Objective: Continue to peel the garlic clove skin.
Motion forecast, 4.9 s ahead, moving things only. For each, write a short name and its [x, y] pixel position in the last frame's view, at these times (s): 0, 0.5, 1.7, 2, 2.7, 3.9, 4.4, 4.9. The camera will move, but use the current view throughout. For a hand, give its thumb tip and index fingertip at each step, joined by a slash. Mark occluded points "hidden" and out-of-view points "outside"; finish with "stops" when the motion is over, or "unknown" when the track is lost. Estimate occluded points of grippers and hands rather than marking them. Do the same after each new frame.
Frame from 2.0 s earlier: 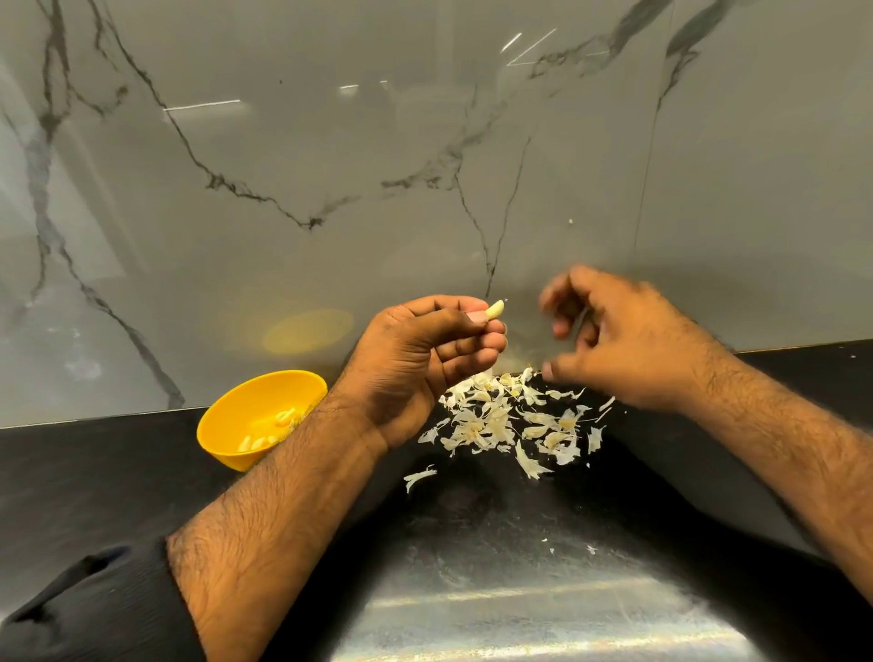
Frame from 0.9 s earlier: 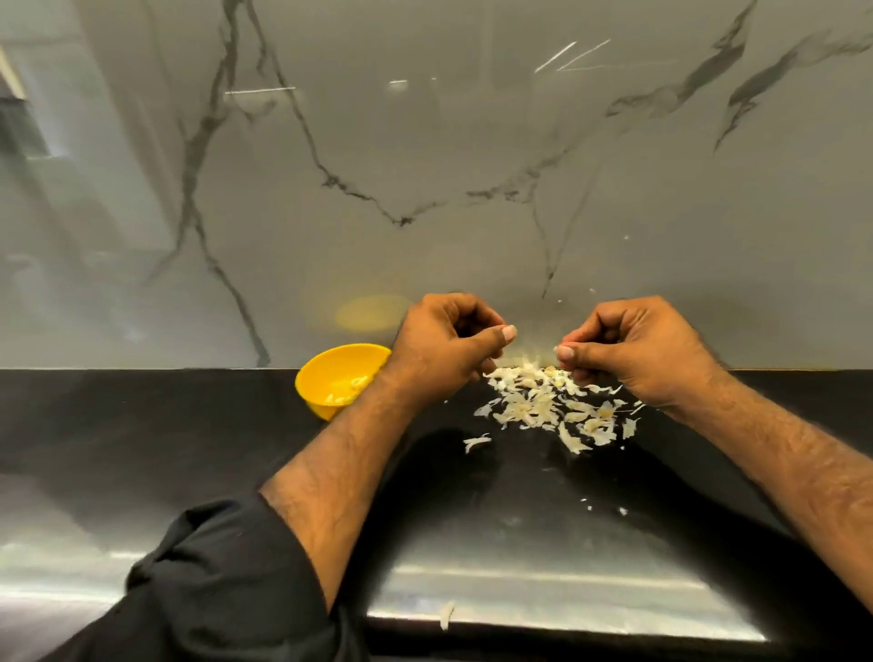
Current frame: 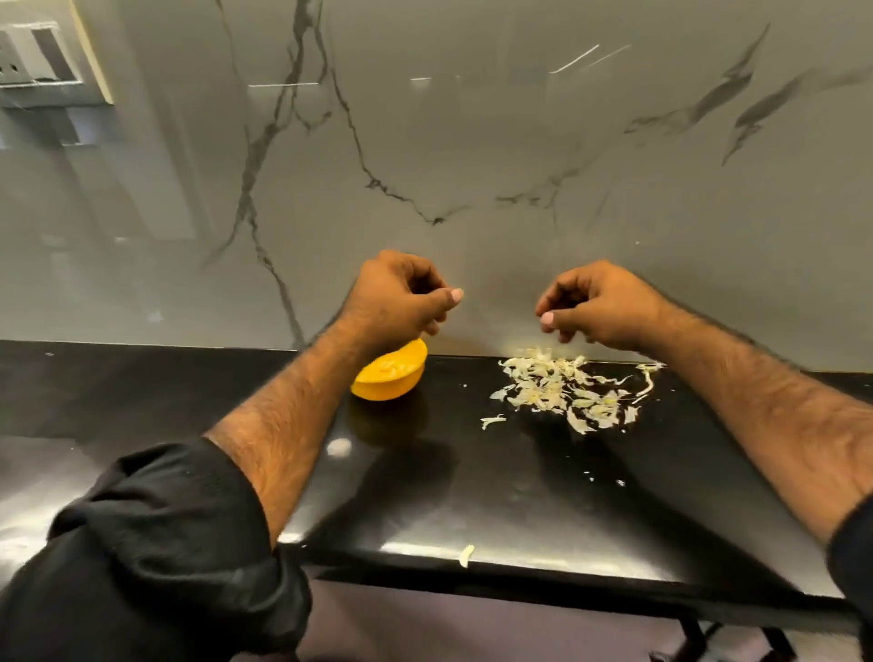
papery piece of garlic skin: hidden hidden [533, 345] [536, 340] [555, 337] [593, 335] hidden hidden
left hand: [454, 294]/[440, 305] [523, 324]/[524, 325] [520, 344]/[512, 346] [534, 334]/[521, 333] [545, 342]/[532, 328] [565, 337]/[550, 329] [574, 338]/[561, 338] [572, 338]/[559, 337]
right hand: [545, 320]/[542, 314] [567, 355]/[544, 348] [571, 362]/[563, 361] [569, 358]/[581, 360] [584, 324]/[575, 308] [596, 347]/[601, 339] [607, 372]/[603, 366] [599, 369]/[601, 367]

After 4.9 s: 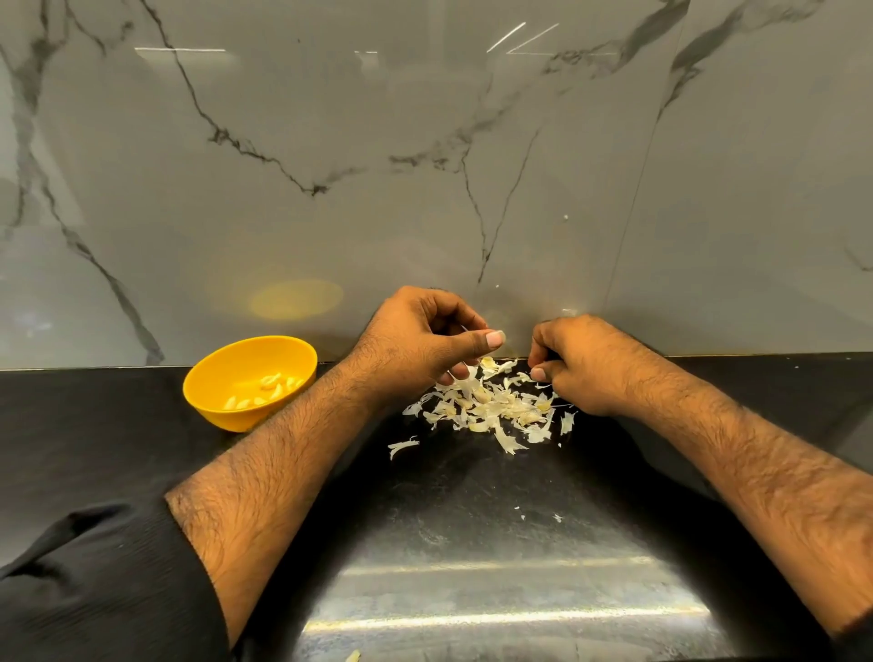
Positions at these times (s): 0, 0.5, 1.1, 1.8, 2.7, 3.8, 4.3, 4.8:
small garlic clove with skin: hidden [523, 343] [504, 321] [497, 325] [511, 316] [500, 329] stops
left hand: [497, 335]/[482, 334] [489, 334]/[478, 331] [492, 323]/[489, 319] [486, 323]/[485, 326] [481, 315]/[468, 346] [494, 323]/[495, 328] [490, 325]/[489, 329] [487, 323]/[494, 322]
right hand: [532, 368]/[533, 366] [524, 342]/[526, 343] [518, 326]/[504, 333] [509, 333]/[498, 334] [515, 316]/[499, 330] [508, 331]/[497, 337] [507, 331]/[501, 337] [515, 328]/[503, 332]

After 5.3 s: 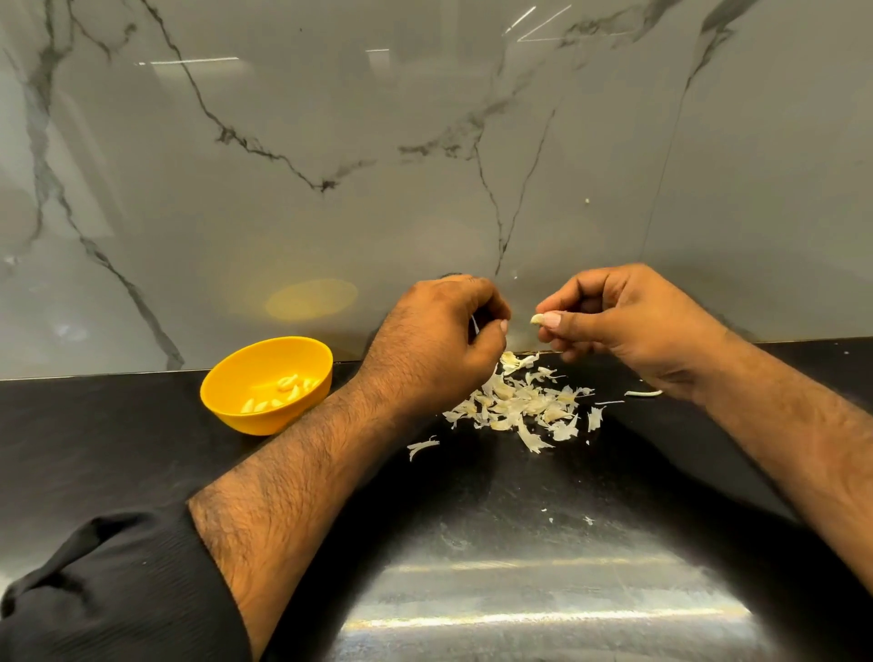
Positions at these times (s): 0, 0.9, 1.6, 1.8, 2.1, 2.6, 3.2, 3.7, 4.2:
small garlic clove with skin: [539, 319] [532, 313] [526, 313] [525, 319] [521, 321] [523, 329] [523, 331] [526, 339] [522, 330]
left hand: [503, 316]/[505, 315] [513, 314]/[515, 311] [515, 315]/[515, 311] [514, 312]/[514, 312] [512, 319]/[512, 315] [504, 331]/[509, 323] [504, 334]/[511, 326] [507, 346]/[516, 335] [519, 348]/[511, 324]
right hand: [549, 324]/[545, 319] [549, 323]/[535, 310] [540, 321]/[526, 321] [534, 329]/[527, 326] [532, 323]/[523, 325] [531, 325]/[524, 332] [528, 327]/[526, 340] [541, 328]/[534, 337] [544, 314]/[533, 318]

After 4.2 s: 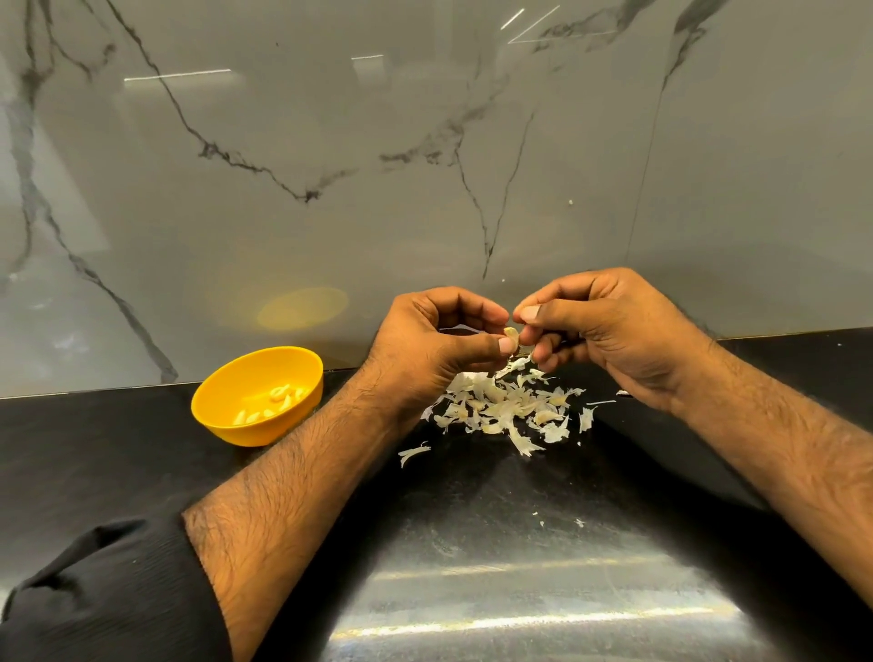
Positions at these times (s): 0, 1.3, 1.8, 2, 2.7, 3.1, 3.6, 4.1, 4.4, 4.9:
small garlic clove with skin: [510, 333] [504, 317] [507, 322] [506, 318] [510, 324] [515, 330] [499, 312] [508, 325] [512, 328] [494, 309]
left hand: [507, 351]/[499, 327] [500, 332]/[484, 306] [503, 335]/[494, 318] [507, 338]/[497, 314] [509, 338]/[500, 321] [515, 348]/[507, 326] [495, 330]/[493, 309] [503, 335]/[506, 313] [507, 338]/[504, 317] [485, 323]/[485, 299]
right hand: [531, 316]/[520, 321] [516, 321]/[514, 321] [519, 325]/[514, 321] [520, 330]/[517, 322] [518, 323]/[516, 329] [520, 330]/[520, 335] [524, 317]/[523, 323] [520, 322]/[520, 329] [529, 326]/[527, 337] [523, 312]/[516, 325]

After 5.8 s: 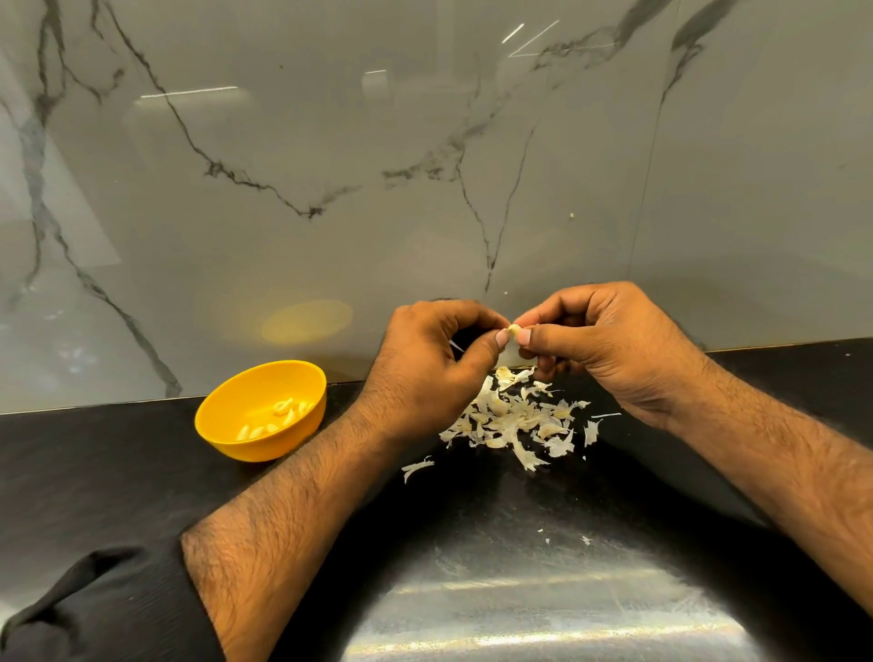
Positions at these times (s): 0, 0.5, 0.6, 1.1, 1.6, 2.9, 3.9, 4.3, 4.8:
left hand: [499, 332]/[506, 330] [504, 333]/[510, 330] [503, 334]/[512, 330] [502, 338]/[506, 344] [494, 332]/[497, 340] [494, 316]/[492, 317] [495, 323]/[495, 324] stops

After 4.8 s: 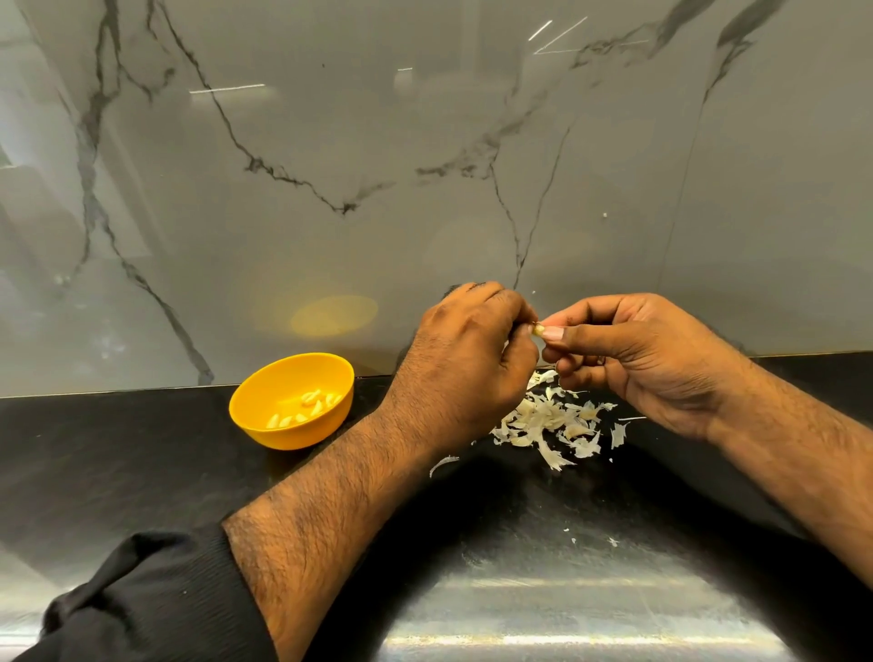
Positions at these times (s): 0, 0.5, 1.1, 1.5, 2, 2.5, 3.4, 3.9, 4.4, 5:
left hand: [523, 327]/[525, 326] [517, 320]/[522, 326] [508, 334]/[517, 349] [511, 337]/[519, 350] [535, 337]/[531, 337] [534, 338]/[531, 351] [518, 334]/[528, 340] [513, 342]/[521, 349] [518, 332]/[531, 338] [515, 336]/[531, 341]
right hand: [554, 340]/[542, 340] [559, 346]/[544, 350] [568, 299]/[540, 330] [560, 344]/[544, 334] [569, 332]/[549, 311] [557, 336]/[543, 332] [552, 336]/[542, 336] [548, 335]/[533, 330] stops

